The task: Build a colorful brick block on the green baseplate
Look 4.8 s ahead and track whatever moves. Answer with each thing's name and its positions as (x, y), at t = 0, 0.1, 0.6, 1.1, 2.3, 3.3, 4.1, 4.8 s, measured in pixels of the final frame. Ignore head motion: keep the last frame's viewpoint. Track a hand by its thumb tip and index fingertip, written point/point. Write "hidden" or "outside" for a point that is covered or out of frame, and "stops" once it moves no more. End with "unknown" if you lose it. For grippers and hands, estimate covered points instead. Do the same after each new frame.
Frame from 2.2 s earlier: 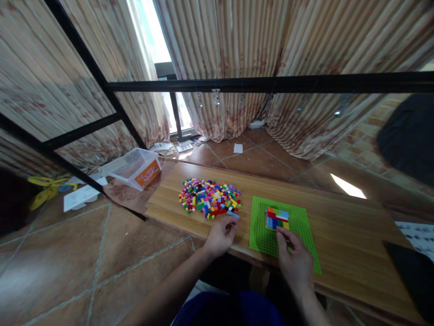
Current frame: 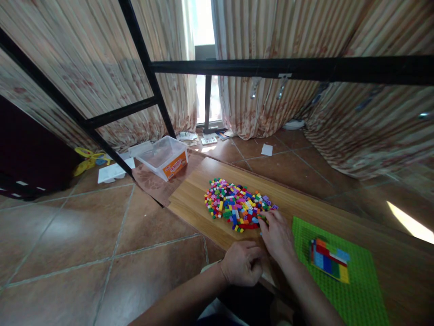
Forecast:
long red brick: hidden hidden hidden hidden (264, 218) (333, 252) (334, 252) hidden
left hand: (257, 266)/(263, 264) (258, 266)/(264, 265) (259, 266)/(264, 265) (258, 263)/(264, 265) (258, 261)/(264, 263) (322, 252)/(329, 241) (328, 249)/(324, 237) (326, 245)/(327, 242)
right hand: (261, 219)/(259, 214) (265, 221)/(262, 217) (258, 221)/(255, 218) (252, 221)/(249, 216) (263, 220)/(263, 217) (350, 263)/(343, 260) (350, 260)/(346, 257) (341, 251)/(337, 247)

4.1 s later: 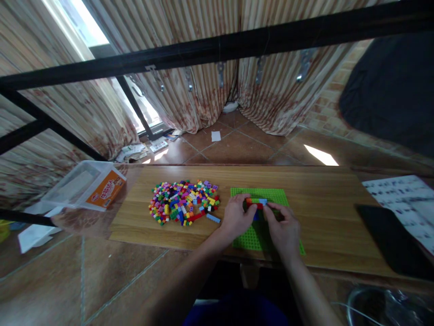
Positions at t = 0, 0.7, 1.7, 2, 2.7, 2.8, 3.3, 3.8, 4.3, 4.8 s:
left hand: (253, 206)/(251, 197) (254, 203)/(255, 200) (161, 223)/(165, 218) (133, 212)/(133, 205) (139, 207)/(143, 202) stops
right hand: (266, 207)/(267, 205) (262, 203)/(263, 200) (270, 219)/(270, 216) (228, 232)/(228, 228) (200, 214)/(200, 211) (199, 213)/(199, 210) (198, 237)/(195, 237) (200, 238)/(197, 237) (179, 230)/(182, 221) (192, 222)/(193, 217)

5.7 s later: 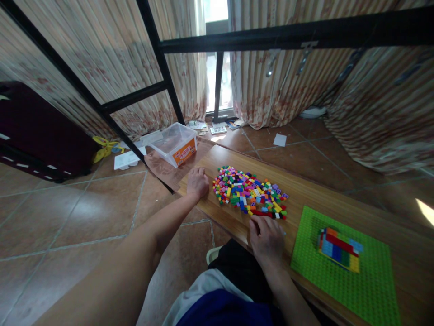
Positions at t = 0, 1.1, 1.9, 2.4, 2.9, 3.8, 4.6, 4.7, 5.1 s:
long light blue brick: hidden hidden (275, 225) (262, 220) (260, 215) stops
small purple brick: hidden hidden (285, 195) (285, 195) (285, 195) (290, 197) (381, 264) (377, 258) (364, 250)
right hand: (253, 220)/(251, 217) (256, 224)/(256, 224) (281, 230)/(280, 228) (267, 222)/(263, 221) (286, 203)/(284, 195) (288, 198)/(282, 196) (375, 261)/(371, 257) (371, 256)/(367, 251) (364, 246)/(358, 245)

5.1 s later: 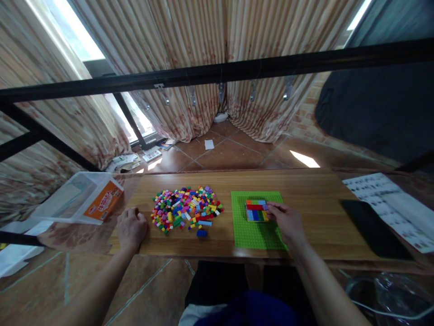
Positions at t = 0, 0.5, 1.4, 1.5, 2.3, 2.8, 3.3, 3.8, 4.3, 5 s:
right hand: (266, 204)/(266, 204) (264, 206)/(264, 205) (262, 204)/(263, 204) (262, 203)/(263, 203) (285, 201)/(283, 202) (220, 234)/(217, 233) (203, 239)/(202, 235) (211, 229)/(211, 224) (213, 228)/(214, 228) (214, 222)/(215, 222)

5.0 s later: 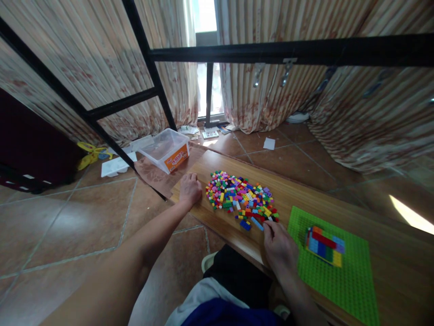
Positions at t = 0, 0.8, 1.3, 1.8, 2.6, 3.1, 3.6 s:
yellow brick: hidden hidden hidden (285, 236) (319, 245) (318, 242) (317, 241)
right hand: (267, 224)/(263, 224) (226, 205)/(228, 196) (220, 199)/(221, 195) (283, 242)/(286, 234) (318, 246)/(319, 238) (319, 245)/(322, 238) (326, 245)/(320, 241)

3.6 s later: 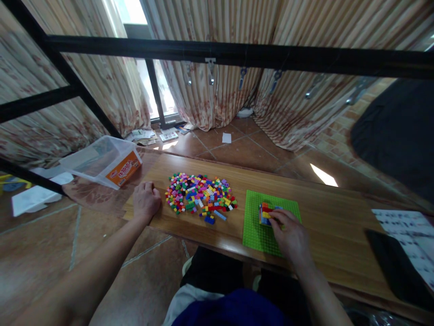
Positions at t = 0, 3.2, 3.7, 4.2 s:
right hand: (271, 217)/(268, 216) (268, 214)/(276, 204) (287, 213)/(292, 208) (271, 214)/(284, 207)

